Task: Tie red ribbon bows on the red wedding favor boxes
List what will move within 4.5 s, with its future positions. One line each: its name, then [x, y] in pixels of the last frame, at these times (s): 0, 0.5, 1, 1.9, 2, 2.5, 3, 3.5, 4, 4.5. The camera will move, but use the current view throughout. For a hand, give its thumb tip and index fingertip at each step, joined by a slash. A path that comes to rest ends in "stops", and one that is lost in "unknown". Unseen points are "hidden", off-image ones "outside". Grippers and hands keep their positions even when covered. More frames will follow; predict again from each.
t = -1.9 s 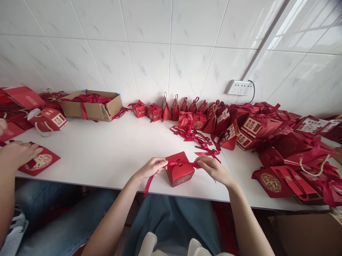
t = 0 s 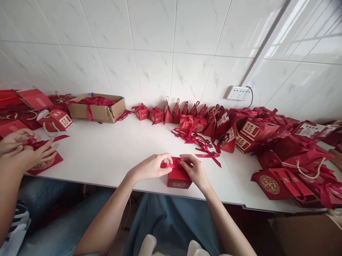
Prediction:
left hand: [172, 168]/[172, 165] [174, 159]/[175, 165] [183, 156]/[185, 153] [179, 161]/[181, 166] [179, 161]/[181, 166] [178, 161]/[181, 168] [178, 163]/[179, 171] [171, 161]/[175, 167] [175, 163]/[173, 170] [169, 165]/[168, 170]
right hand: [181, 161]/[179, 157] [181, 161]/[179, 160] [180, 161]/[183, 153] [184, 161]/[183, 158] [184, 161]/[183, 160] [187, 165]/[184, 166] [186, 166]/[184, 170] [197, 167]/[194, 171] [190, 168]/[196, 186] [187, 169]/[192, 180]

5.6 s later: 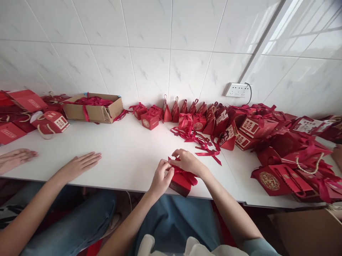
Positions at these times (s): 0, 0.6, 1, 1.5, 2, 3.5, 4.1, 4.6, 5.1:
red favor box with ribbon bow: [181, 180] [183, 177] [186, 177] [186, 173] [174, 171] [177, 173] [182, 171] [214, 175] outside
left hand: [172, 167]/[170, 173] [172, 171]/[184, 174] [183, 172]/[183, 174] [190, 182]/[187, 173] [154, 175]/[162, 175] [164, 164]/[163, 173] [174, 164]/[172, 168] [219, 199]/[226, 204] [231, 176]/[226, 180]
right hand: [172, 159]/[173, 159] [189, 156]/[190, 163] [195, 174]/[198, 182] [198, 162]/[197, 166] [208, 170]/[199, 178] [187, 161]/[190, 171] [184, 185]/[192, 156] [210, 195]/[235, 165] outside

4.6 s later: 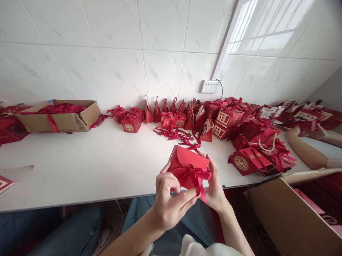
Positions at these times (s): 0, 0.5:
red favor box with ribbon bow: [189, 168] [289, 193]
left hand: [192, 189]/[198, 192] [207, 167]/[205, 170]
right hand: [188, 187]/[206, 155] [301, 213]/outside

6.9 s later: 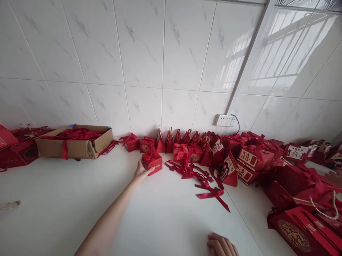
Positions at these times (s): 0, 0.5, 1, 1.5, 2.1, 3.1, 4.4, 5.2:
red favor box with ribbon bow: [152, 163] [191, 221] [191, 221] [192, 235] [198, 247] [196, 244] [201, 246] [204, 251]
left hand: [155, 167]/[145, 156] [172, 213]/[172, 201] [190, 196]/[184, 201] [185, 208]/[180, 211] [184, 234]/[184, 230] [179, 225]/[171, 240] [187, 233]/[196, 233] [202, 244]/[202, 245]

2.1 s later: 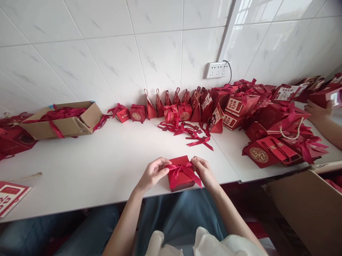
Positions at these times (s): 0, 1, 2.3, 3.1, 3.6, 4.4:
left hand: [170, 168]/[171, 166] [167, 164]/[162, 174] [174, 167]/[180, 167] [185, 171]/[185, 172] [185, 171]/[185, 172] [177, 164]/[175, 167]
right hand: [191, 157]/[196, 169] [193, 158]/[198, 169] [183, 173]/[179, 171] [184, 187]/[177, 188] [199, 173]/[206, 185] [188, 160]/[199, 168]

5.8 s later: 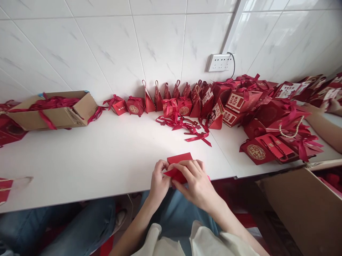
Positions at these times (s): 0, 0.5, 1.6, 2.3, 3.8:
red favor box with ribbon bow: [180, 167] [183, 169] [181, 171] [181, 170] outside
left hand: [173, 167]/[168, 172] [175, 164]/[179, 162] [170, 167]/[167, 151] [168, 161]/[166, 171] [233, 149]/[226, 151]
right hand: [177, 177]/[173, 168] [184, 181]/[179, 180] [212, 159]/[207, 169] [196, 176]/[195, 151] unknown

